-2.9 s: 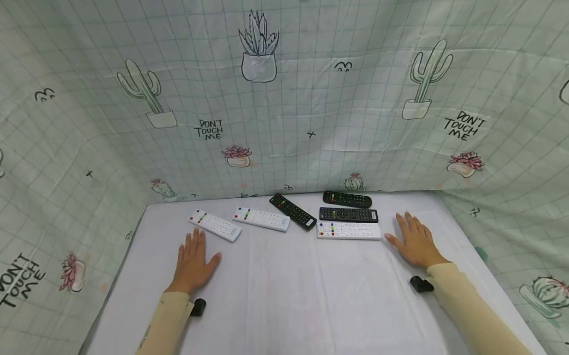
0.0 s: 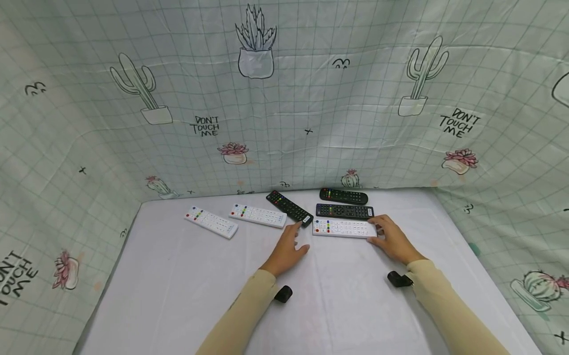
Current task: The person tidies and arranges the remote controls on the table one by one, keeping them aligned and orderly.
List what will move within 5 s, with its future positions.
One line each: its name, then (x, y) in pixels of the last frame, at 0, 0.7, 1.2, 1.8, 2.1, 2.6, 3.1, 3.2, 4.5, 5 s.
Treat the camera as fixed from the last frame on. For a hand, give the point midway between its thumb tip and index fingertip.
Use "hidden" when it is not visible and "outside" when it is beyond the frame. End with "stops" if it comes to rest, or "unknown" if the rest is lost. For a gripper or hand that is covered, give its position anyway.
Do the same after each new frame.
white remote control: (345, 228) (345, 231) (344, 234) (341, 241) (339, 243) (327, 251) (316, 259) (313, 261) (288, 274) (282, 275)
left hand: (307, 232) (316, 231) (317, 233) (314, 242) (312, 243) (300, 250) (288, 259) (285, 261) (263, 265) (258, 260)
right hand: (369, 229) (368, 230) (368, 233) (366, 240) (364, 244) (353, 249) (343, 259) (340, 261) (318, 282) (310, 288)

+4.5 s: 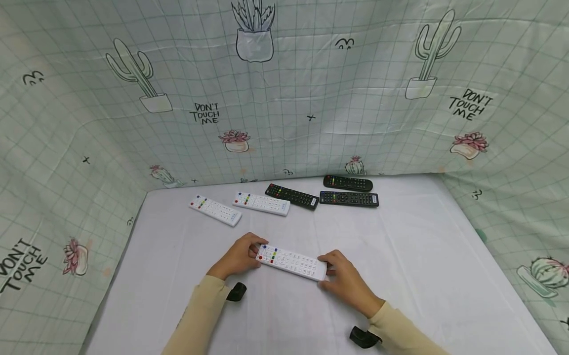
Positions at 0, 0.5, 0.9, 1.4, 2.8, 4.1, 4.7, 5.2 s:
white remote control: (292, 262) (285, 263) (281, 266) (278, 271) (262, 275) (261, 266) stops
left hand: (266, 253) (262, 249) (260, 246) (263, 243) (261, 242) (279, 227) (303, 218) (312, 208)
right hand: (321, 269) (313, 275) (306, 283) (298, 289) (273, 292) (321, 257) (357, 229) (370, 214)

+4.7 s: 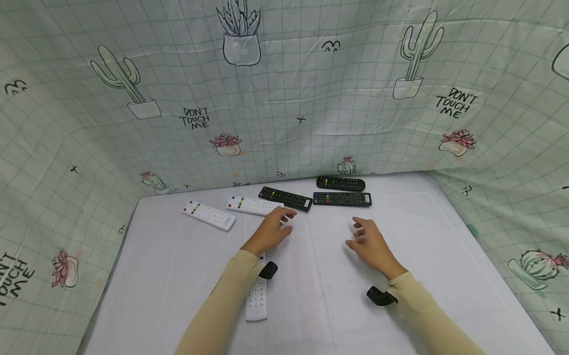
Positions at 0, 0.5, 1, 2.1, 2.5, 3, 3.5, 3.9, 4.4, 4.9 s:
long black rectangular remote control: (342, 198) (342, 198) (342, 198) (342, 198) (343, 198) (348, 204) (352, 212) (352, 216) (348, 222) (341, 226)
left hand: (297, 219) (305, 209) (311, 207) (324, 206) (326, 206) (326, 207) (326, 212) (326, 217) (322, 222) (314, 225)
right hand: (351, 229) (363, 213) (370, 204) (366, 198) (365, 201) (372, 206) (376, 212) (376, 216) (373, 222) (365, 227)

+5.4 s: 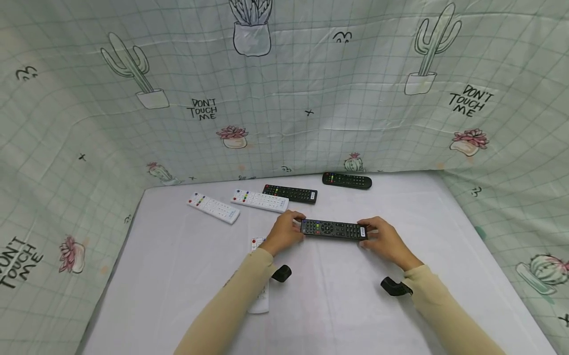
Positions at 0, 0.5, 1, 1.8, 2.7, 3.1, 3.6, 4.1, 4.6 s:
long black rectangular remote control: (334, 230) (322, 236) (311, 243) (300, 255) (296, 264) (295, 267) (291, 267) (284, 267) (278, 266)
left hand: (307, 227) (296, 230) (286, 234) (280, 234) (286, 235) (287, 237) (287, 235) (281, 230) (282, 226)
right hand: (360, 232) (351, 242) (340, 254) (327, 273) (317, 285) (312, 287) (309, 287) (300, 286) (294, 284)

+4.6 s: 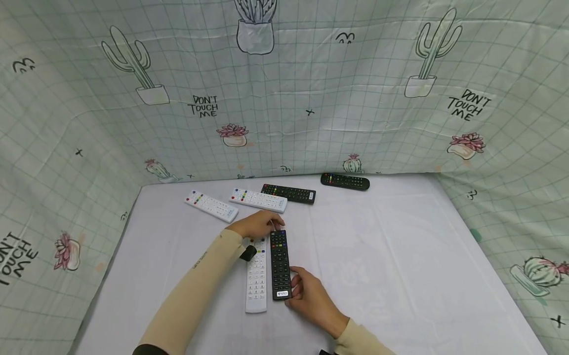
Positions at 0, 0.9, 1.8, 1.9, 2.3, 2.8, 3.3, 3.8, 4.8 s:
left hand: (281, 226) (276, 216) (297, 203) (302, 202) (312, 197) (316, 192) (322, 188) (329, 186) (329, 185)
right hand: (292, 284) (302, 282) (347, 240) (352, 235) (361, 216) (369, 197) (369, 189) (369, 186) (361, 185)

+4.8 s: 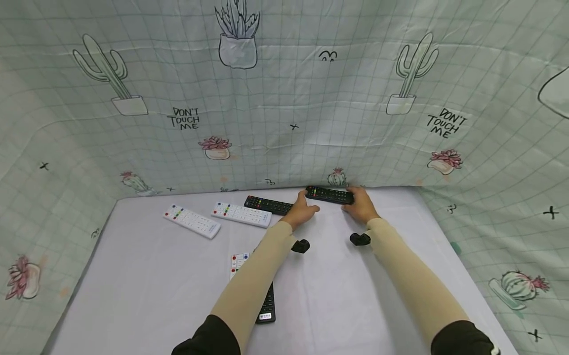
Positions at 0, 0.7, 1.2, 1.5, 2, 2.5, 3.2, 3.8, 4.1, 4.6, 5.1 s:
black rounded remote control: (330, 195) (335, 204) (339, 211) (340, 219) (337, 232) (326, 247) (306, 265) (301, 275) (297, 277) (294, 278) (291, 280)
left hand: (314, 197) (318, 202) (322, 206) (321, 210) (318, 227) (304, 239) (289, 250) (289, 252) stops
right hand: (346, 197) (351, 205) (355, 212) (357, 220) (356, 235) (346, 253) (328, 279) (318, 293) (314, 297) (308, 298) (302, 298)

